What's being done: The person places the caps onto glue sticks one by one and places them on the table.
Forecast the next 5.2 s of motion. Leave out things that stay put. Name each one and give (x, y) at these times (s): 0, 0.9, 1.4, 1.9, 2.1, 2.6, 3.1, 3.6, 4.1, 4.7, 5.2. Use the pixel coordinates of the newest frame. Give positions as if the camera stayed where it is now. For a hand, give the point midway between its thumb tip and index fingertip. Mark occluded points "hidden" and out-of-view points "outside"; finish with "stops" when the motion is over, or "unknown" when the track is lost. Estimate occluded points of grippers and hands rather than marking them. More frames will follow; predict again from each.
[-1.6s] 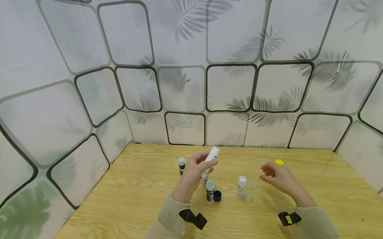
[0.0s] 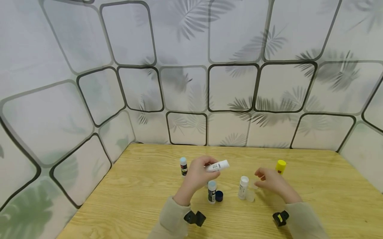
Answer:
white glue stick: (217, 167) (217, 168) (217, 168) (217, 168) (217, 168) (217, 167) (220, 169) (223, 171) (224, 172) stops
translucent glue stick cap: (254, 185) (255, 185) (258, 184) (259, 179) (258, 178) (254, 170) (240, 170) stops
left hand: (219, 167) (219, 170) (219, 169) (219, 170) (219, 169) (219, 168) (222, 170) (224, 173) (225, 175) stops
right hand: (255, 179) (254, 186) (257, 184) (257, 180) (257, 179) (250, 171) (237, 171) stops

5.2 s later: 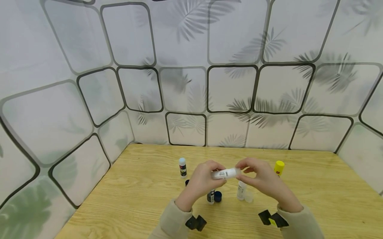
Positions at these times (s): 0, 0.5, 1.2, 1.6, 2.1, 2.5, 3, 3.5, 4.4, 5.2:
white glue stick: (224, 174) (225, 173) (226, 173) (226, 174) (227, 172) (228, 174) (233, 178) (233, 176) (230, 174) (252, 165)
translucent glue stick cap: (237, 172) (236, 171) (237, 171) (237, 171) (238, 169) (238, 168) (238, 168) (236, 167) (234, 165) (259, 155)
left hand: (226, 176) (227, 175) (228, 175) (227, 175) (229, 174) (232, 176) (238, 182) (238, 181) (236, 178) (235, 179)
right hand: (235, 173) (235, 171) (238, 171) (238, 172) (238, 169) (237, 167) (237, 167) (234, 166) (232, 168) (256, 156)

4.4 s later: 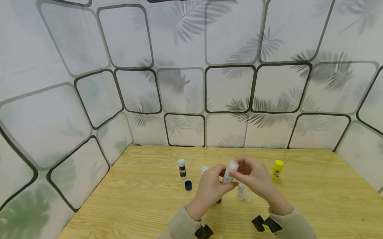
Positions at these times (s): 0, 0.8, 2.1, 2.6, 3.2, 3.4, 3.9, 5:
white glue stick: (229, 174) (250, 165) (255, 171) stops
translucent glue stick cap: (233, 165) (257, 155) (257, 163) stops
right hand: (230, 168) (254, 156) (256, 164) stops

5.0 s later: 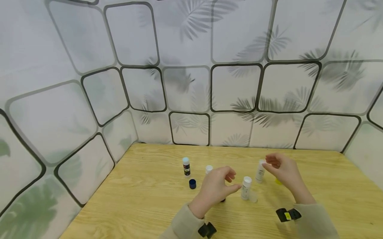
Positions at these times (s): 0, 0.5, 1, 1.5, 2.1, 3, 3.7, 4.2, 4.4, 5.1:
white glue stick: (246, 189) (246, 189) (246, 189) (246, 187) (246, 187) (246, 185) (240, 174) (240, 172) (240, 171) (237, 170)
left hand: (239, 180) (239, 180) (243, 180) (248, 181) (248, 187) (247, 186) (243, 176) (241, 174) (240, 173) (238, 173)
right hand: (263, 160) (265, 170) (264, 171) (263, 172) (262, 173) (262, 173) (261, 174) (254, 179) (252, 183) (251, 193)

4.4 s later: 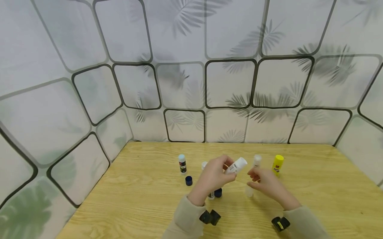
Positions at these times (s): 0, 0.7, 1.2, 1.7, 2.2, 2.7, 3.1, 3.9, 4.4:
white glue stick: (235, 167) (232, 167) (232, 167) (231, 167) (230, 167) (230, 166) stops
translucent glue stick cap: (249, 191) (249, 191) (249, 191) (249, 192) (248, 190) (248, 188) (249, 187) (250, 182) (250, 165)
right hand: (247, 179) (247, 188) (248, 192) (248, 193) (247, 190) (248, 187) (246, 186) (246, 181) (246, 163)

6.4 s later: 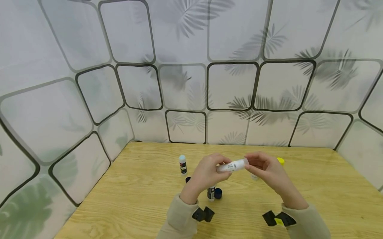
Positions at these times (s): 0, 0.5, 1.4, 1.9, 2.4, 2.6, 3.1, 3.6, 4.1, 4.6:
white glue stick: (230, 167) (230, 167) (231, 164) (227, 162) (227, 161) (227, 161) (230, 160) (237, 160) stops
translucent glue stick cap: (244, 163) (243, 163) (241, 160) (233, 154) (231, 153) (232, 153) (234, 153) (242, 151) (242, 151) (241, 154)
right hand: (244, 161) (244, 162) (241, 158) (232, 152) (229, 153) (228, 154) (232, 153) (240, 150) (239, 151) (240, 154)

